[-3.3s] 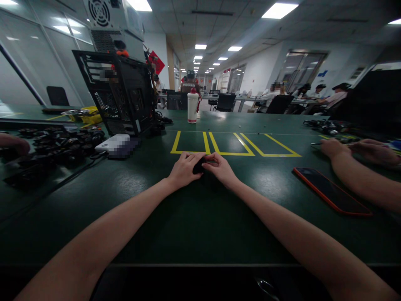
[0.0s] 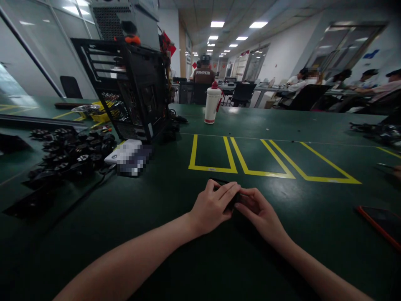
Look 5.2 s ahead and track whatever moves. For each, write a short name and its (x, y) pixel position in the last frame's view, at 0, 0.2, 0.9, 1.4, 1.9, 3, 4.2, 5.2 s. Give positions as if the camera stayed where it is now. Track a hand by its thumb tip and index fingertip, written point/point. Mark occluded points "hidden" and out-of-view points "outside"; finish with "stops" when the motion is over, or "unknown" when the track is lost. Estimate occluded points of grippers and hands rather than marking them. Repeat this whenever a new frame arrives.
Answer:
small black plastic part: (227, 196) (223, 190) (225, 188) (225, 189) (227, 192) (232, 210) stops
left hand: (232, 207)/(242, 185) (231, 203)/(241, 182) (231, 200)/(239, 181) (231, 203)/(240, 182) (232, 205)/(241, 184) (236, 218)/(245, 195) stops
right hand: (237, 206)/(238, 193) (235, 201)/(235, 185) (238, 202)/(235, 190) (238, 203)/(236, 191) (239, 204)/(236, 190) (242, 218)/(243, 203) (245, 217)/(243, 208) (242, 215)/(242, 202)

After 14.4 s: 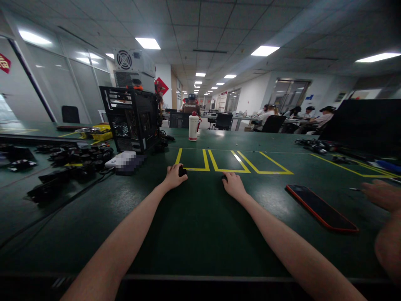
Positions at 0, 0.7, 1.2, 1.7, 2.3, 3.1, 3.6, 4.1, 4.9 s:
small black plastic part: (182, 171) (177, 173) (169, 252) (146, 266) (139, 269) (53, 240) (46, 238) (96, 227) (158, 212)
small black plastic part: (224, 177) (216, 182) (193, 257) (166, 261) (160, 266) (254, 245) (256, 244) (256, 247) (215, 248)
left hand: (186, 175)/(183, 166) (182, 176)/(177, 167) (171, 270)/(184, 227) (160, 287)/(164, 238) (140, 286)/(159, 241) (61, 242)/(72, 217) (55, 236)/(62, 214) unknown
right hand: (224, 179)/(223, 172) (214, 185)/(212, 179) (196, 275)/(184, 246) (156, 280)/(157, 240) (149, 275)/(147, 255) (240, 248)/(240, 231) (244, 241)/(244, 227) (244, 240)/(242, 229) (210, 249)/(200, 234)

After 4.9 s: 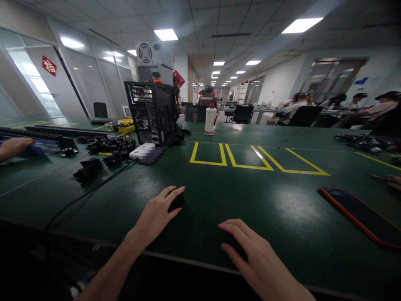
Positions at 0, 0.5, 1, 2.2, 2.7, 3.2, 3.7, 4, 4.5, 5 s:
small black plastic part: (177, 201) (195, 210) (202, 207) (215, 179) stops
small black plastic part: (234, 243) (206, 212) (210, 207) (223, 180) (228, 182) hidden hidden hidden hidden hidden
left hand: (178, 206)/(184, 187) (191, 219)/(204, 196) (202, 216)/(204, 199) (223, 190)/(225, 169) stops
right hand: (229, 243)/(218, 227) (200, 217)/(199, 206) (214, 217)/(210, 204) (226, 186)/(222, 175) (224, 184)/(221, 177) (224, 181)/(221, 176) (224, 183)/(221, 175) (224, 181)/(221, 175) (223, 184)/(221, 174) (224, 181)/(221, 173)

